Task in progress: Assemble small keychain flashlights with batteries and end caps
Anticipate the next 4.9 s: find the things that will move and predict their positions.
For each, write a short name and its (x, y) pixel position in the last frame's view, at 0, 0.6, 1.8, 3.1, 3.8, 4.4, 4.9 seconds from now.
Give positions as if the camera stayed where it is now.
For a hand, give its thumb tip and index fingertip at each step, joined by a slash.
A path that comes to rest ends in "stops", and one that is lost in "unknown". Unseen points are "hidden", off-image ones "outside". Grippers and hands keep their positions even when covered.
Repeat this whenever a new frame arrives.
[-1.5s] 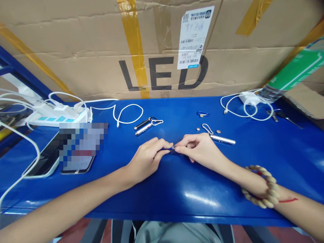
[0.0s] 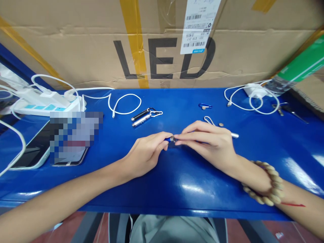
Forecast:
left hand: (165, 141)/(174, 141) (169, 146)/(172, 146) (170, 145)/(178, 137) (168, 145)/(175, 149) (168, 145)/(171, 149) (168, 143)/(171, 145) (170, 144)/(176, 140)
right hand: (180, 141)/(174, 139) (176, 143)/(176, 146) (172, 141)/(178, 143) (183, 144)/(178, 144) (173, 146)/(175, 145) (171, 143)/(174, 145) (172, 140)/(177, 145)

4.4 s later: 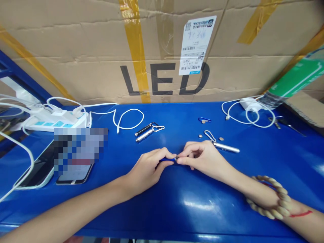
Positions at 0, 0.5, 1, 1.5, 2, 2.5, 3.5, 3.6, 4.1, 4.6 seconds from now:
left hand: (171, 160)/(174, 162) (174, 161)/(179, 156) (171, 156)/(176, 157) (171, 157)/(177, 159) (173, 163)/(174, 167) (171, 161)/(175, 163) (171, 157)/(176, 152) stops
right hand: (175, 160)/(177, 161) (175, 157)/(180, 162) (181, 157)/(178, 153) (183, 157)/(178, 157) (178, 160)/(178, 162) (175, 161)/(178, 163) (178, 158)/(176, 152) stops

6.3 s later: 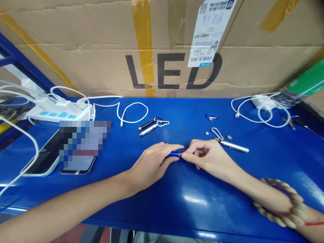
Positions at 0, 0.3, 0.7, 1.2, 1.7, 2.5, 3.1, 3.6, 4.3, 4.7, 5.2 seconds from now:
blue flashlight body: (174, 155) (174, 153) (172, 151) (174, 149) (174, 151) (174, 157) (174, 155) (175, 155) (175, 155) (176, 161) (176, 159)
small flashlight end cap: (180, 155) (180, 153) (180, 150) (180, 150) (182, 151) (183, 157) (183, 153) (182, 155) (184, 156) (185, 161) (184, 158)
left hand: (178, 157)/(184, 149) (177, 155)/(183, 152) (175, 152)/(180, 148) (175, 151)/(179, 148) (177, 155)/(182, 151) (179, 160)/(183, 156) (179, 159)/(184, 150) (177, 157)/(186, 150) (177, 157)/(184, 158) (180, 163)/(181, 165) (178, 160)/(181, 161)
right hand: (180, 155)/(186, 160) (180, 154)/(185, 157) (185, 154)/(181, 149) (188, 152)/(183, 149) (187, 151)/(183, 150) (188, 153)/(185, 157) (186, 151)/(185, 152) (182, 155)/(185, 156) (188, 157)/(185, 158) (186, 160)/(186, 165) (183, 159)/(187, 161)

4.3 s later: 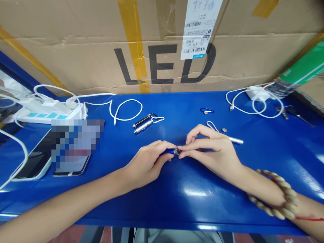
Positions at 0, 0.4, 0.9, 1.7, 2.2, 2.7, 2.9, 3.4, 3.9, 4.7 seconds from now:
left hand: (171, 153)/(179, 153) (174, 159)/(176, 161) (172, 156)/(176, 156) (173, 155)/(179, 150) (172, 154)/(180, 149) (168, 151)/(175, 147) (169, 151)/(175, 150) (172, 155)/(177, 157) (172, 157)/(179, 159) (173, 152)/(172, 156)
right hand: (181, 152)/(178, 153) (180, 155)/(180, 160) (177, 155)/(181, 157) (176, 152)/(181, 153) (175, 150)/(182, 153) (183, 150)/(176, 146) (184, 150)/(174, 149) (179, 152)/(178, 153) (179, 153)/(179, 158) (179, 160)/(176, 152)

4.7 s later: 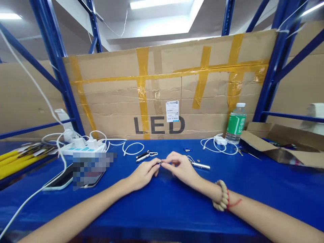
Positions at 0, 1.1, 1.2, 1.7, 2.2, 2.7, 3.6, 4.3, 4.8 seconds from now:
blue flashlight body: (158, 164) (163, 163) (162, 164) (162, 163) (164, 161) hidden hidden hidden hidden
small flashlight end cap: (161, 163) (168, 163) (167, 164) (167, 162) (169, 160) (167, 182) (165, 171) (167, 167) (166, 166)
left hand: (160, 164)/(160, 171) (164, 163)/(165, 167) (164, 165)/(165, 167) (164, 165)/(165, 165) (165, 163)/(172, 159) (160, 155)/(164, 156) (157, 152)/(161, 155) stops
right hand: (161, 164)/(162, 165) (169, 162)/(167, 164) (170, 162)/(167, 165) (164, 163)/(171, 169) (165, 158)/(168, 169) (161, 163)/(163, 167) (161, 175)/(160, 171) (166, 170)/(163, 165) (163, 169)/(163, 164)

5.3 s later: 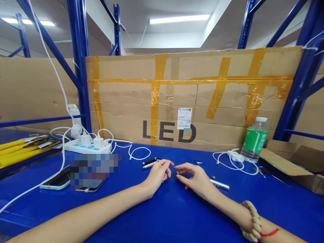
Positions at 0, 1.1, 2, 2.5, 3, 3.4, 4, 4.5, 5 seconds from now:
small flashlight end cap: (178, 173) (177, 171) (180, 170) (179, 170) (179, 173) (179, 171) (179, 170) (180, 169) (182, 164)
left hand: (171, 160)/(174, 166) (172, 160)/(174, 165) (171, 159)/(174, 165) (170, 160)/(174, 165) (172, 160)/(175, 165) (172, 160)/(175, 166) (172, 161)/(175, 166) (172, 160)/(175, 166) (179, 168)/(182, 170)
right hand: (177, 176)/(172, 169) (177, 166)/(174, 166) (178, 163)/(177, 168) (178, 163)/(177, 169) (176, 166)/(177, 173) (177, 167)/(176, 171) (178, 168)/(177, 169) (179, 167)/(177, 168) (181, 162)/(180, 163)

